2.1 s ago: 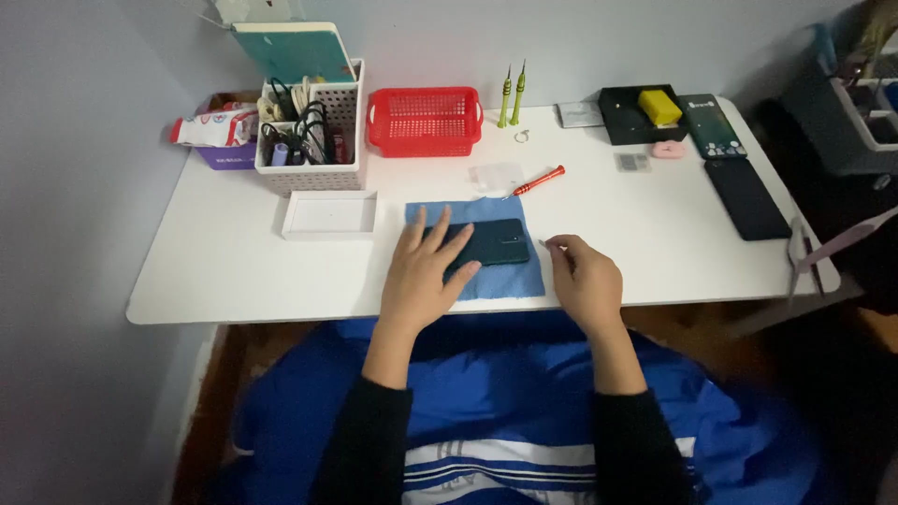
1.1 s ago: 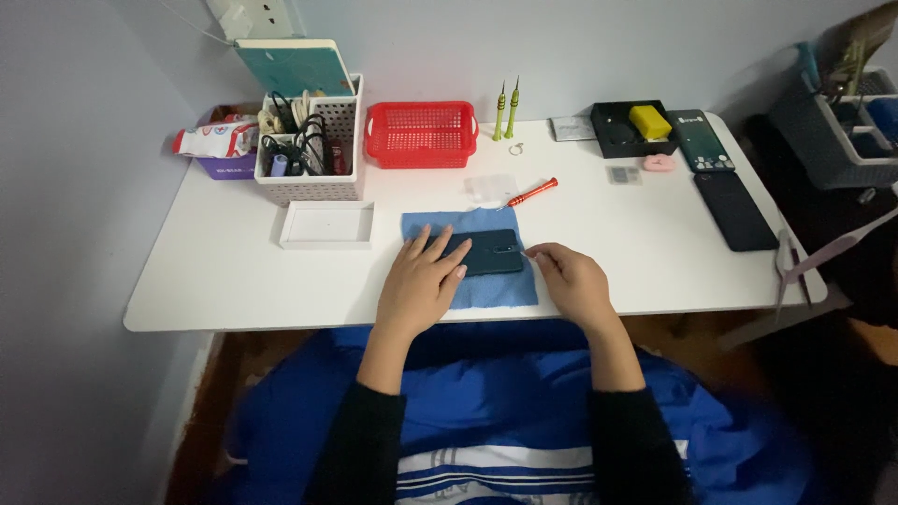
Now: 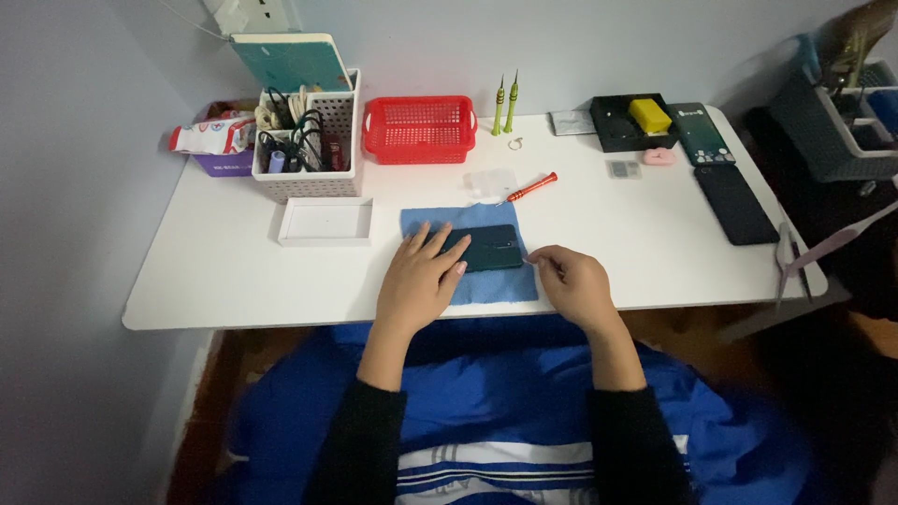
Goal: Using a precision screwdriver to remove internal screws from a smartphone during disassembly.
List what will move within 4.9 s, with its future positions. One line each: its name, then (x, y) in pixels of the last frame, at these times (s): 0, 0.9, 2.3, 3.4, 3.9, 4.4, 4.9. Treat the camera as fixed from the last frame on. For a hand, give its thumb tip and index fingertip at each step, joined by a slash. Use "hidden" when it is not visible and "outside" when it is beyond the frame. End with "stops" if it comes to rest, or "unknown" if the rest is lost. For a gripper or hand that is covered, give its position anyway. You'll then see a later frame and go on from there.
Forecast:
thin metal pry tool: (536, 262) (535, 267) (510, 278) (475, 285) (475, 283) (480, 283) (447, 284)
right hand: (546, 263)/(535, 259) (544, 270)/(533, 264) (517, 282)/(514, 281) (480, 285)/(479, 289) (481, 285)/(478, 288) (485, 286)/(484, 288) (451, 288)/(451, 294)

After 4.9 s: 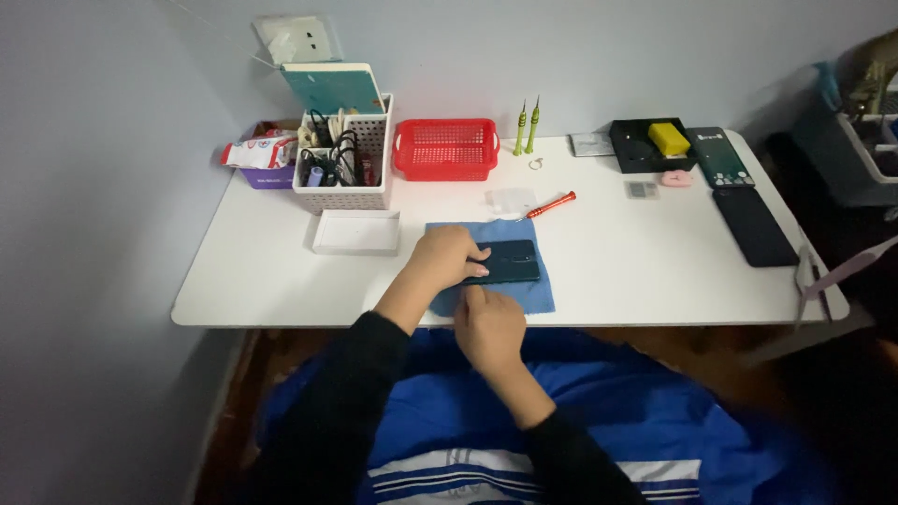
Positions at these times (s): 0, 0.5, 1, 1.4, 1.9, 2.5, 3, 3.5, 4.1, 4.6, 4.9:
thin metal pry tool: (467, 295) (493, 267) (521, 236) (422, 245) (440, 260) (420, 254) (423, 257) (426, 259) (425, 254) stops
left hand: (486, 270)/(485, 256) (484, 269)/(482, 256) (491, 280)/(480, 262) (509, 287)/(486, 250) (514, 287)/(495, 251) (506, 278)/(494, 256) (505, 279)/(495, 254) (507, 281)/(497, 253) (505, 285)/(497, 254) (503, 292)/(497, 258) (502, 295)/(496, 259)
right hand: (471, 299)/(471, 305) (440, 302)/(440, 304) (520, 231)/(518, 230) (417, 239)/(424, 235) (423, 222)/(422, 243) (415, 261)/(402, 251) (406, 244)/(414, 261) (407, 249)/(422, 265) (403, 243)/(422, 261) (405, 240)/(425, 260) (405, 234)/(425, 258)

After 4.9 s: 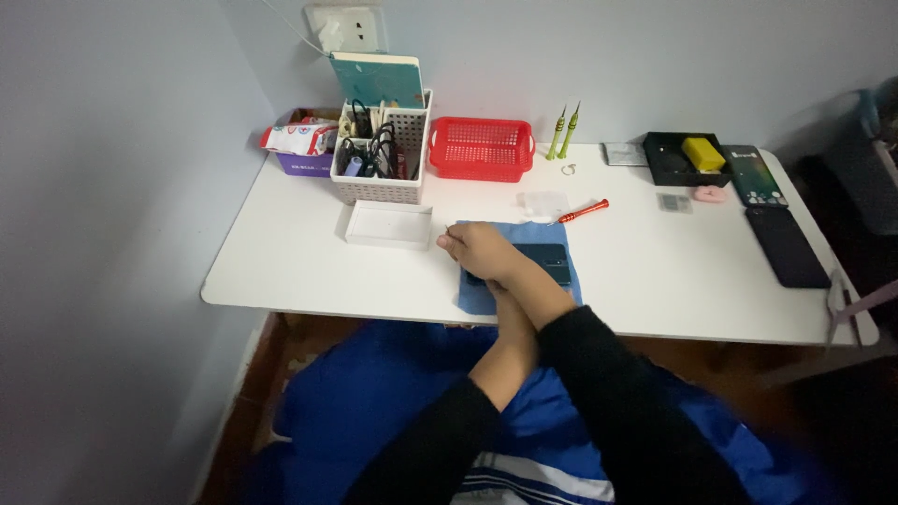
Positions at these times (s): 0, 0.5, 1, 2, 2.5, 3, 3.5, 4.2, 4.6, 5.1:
thin metal pry tool: (455, 245) (462, 227) (471, 218) (516, 222) (553, 223) (581, 223) (588, 240) (569, 263) (560, 262) (557, 260)
left hand: (525, 298)/(522, 262) (527, 296)/(519, 262) (529, 287)/(517, 257) (564, 307)/(517, 263) (567, 300)/(517, 261) stops
right hand: (437, 230)/(453, 255) (447, 212)/(456, 234) (455, 202)/(461, 229) (505, 202)/(505, 224) (546, 203)/(542, 227) (580, 206)/(571, 229) (584, 221)/(575, 245) (553, 255)/(565, 265) (540, 249)/(551, 260) (540, 246)/(548, 258)

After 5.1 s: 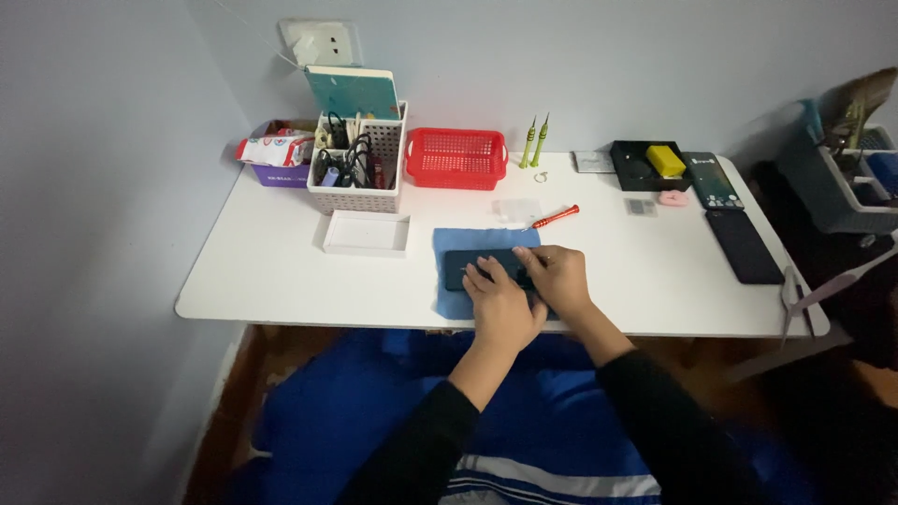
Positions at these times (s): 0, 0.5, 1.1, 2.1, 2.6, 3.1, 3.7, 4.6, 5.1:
thin metal pry tool: (532, 261) (537, 260) (551, 256) (541, 254) (544, 254) (587, 247) (595, 247) (567, 254) (567, 254)
left hand: (537, 299)/(494, 263) (534, 299)/(494, 264) (534, 298)/(493, 262) (535, 297)/(493, 260) (533, 298)/(493, 260) (533, 297)/(495, 260) (520, 281)/(506, 255) (527, 286)/(530, 259) (526, 286)/(530, 260)
right hand: (515, 248)/(523, 260) (523, 247)/(522, 262) (536, 248)/(537, 269) (523, 244)/(526, 266) (523, 248)/(525, 264) (572, 232)/(564, 257) (593, 230)/(580, 257) (561, 255)/(560, 246) (563, 255)/(559, 248)

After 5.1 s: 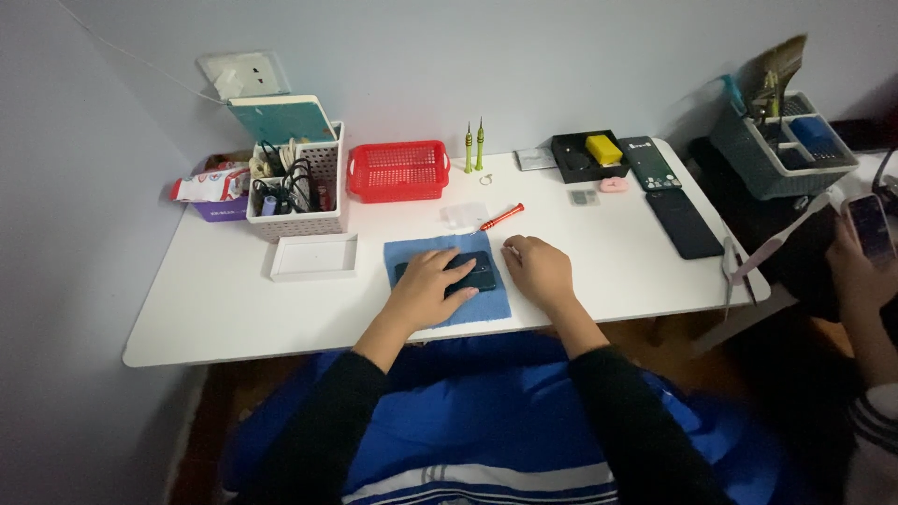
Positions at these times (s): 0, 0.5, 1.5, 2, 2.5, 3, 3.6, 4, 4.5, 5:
thin metal pry tool: (515, 251) (515, 250) (516, 251) (522, 269) (513, 268) (510, 273) (518, 273) (506, 276) (507, 271) (504, 263)
right hand: (511, 253)/(508, 245) (509, 252)/(507, 245) (509, 251)/(509, 246) (526, 246)/(530, 247) (519, 245)/(523, 253) (508, 272)/(511, 263) (516, 274)/(513, 270) (509, 279)/(496, 276) (505, 273)/(494, 251) (498, 264)/(493, 244)

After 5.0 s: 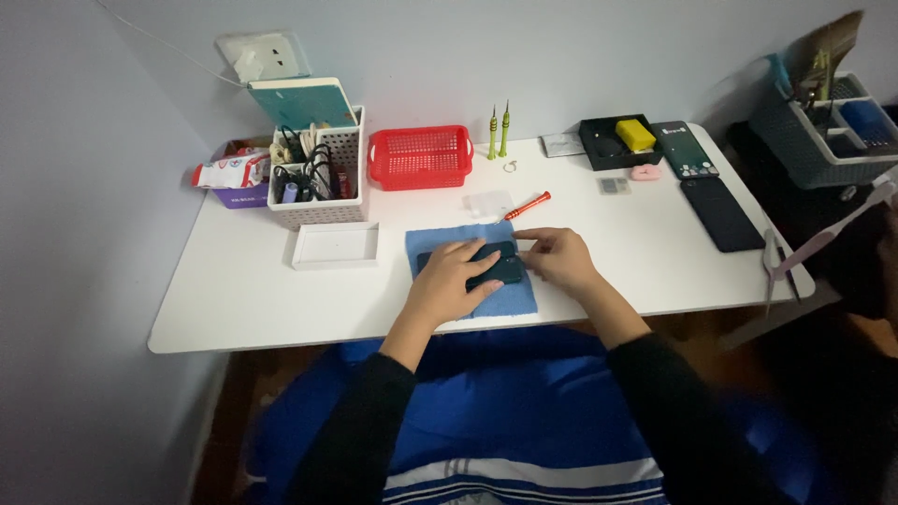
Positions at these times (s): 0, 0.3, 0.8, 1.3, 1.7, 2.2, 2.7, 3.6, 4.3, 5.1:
dark teal phone back cover: (470, 267) (470, 267) (470, 267) (470, 267) (471, 261) (448, 239) (336, 266) (329, 253) (414, 149) (436, 157)
thin metal pry tool: (528, 255) (525, 250) (524, 251) (526, 251) (526, 249) (528, 237) (523, 226) (522, 228) (520, 233) (515, 252)
left hand: (497, 281)/(498, 254) (497, 281)/(498, 255) (496, 281)/(498, 254) (497, 281)/(498, 255) (499, 281)/(500, 249) (468, 252)/(454, 216) (295, 269)/(315, 247) (316, 229)/(283, 231) (426, 110)/(418, 128) (419, 140)/(419, 142)
right hand: (522, 256)/(517, 236) (519, 252)/(514, 241) (519, 251)/(518, 248) (523, 247)/(524, 243) (525, 245)/(524, 242) (526, 243)/(526, 239) (532, 235)/(532, 230) (534, 235)/(533, 232) (529, 237)/(528, 232) (526, 259)/(524, 252)

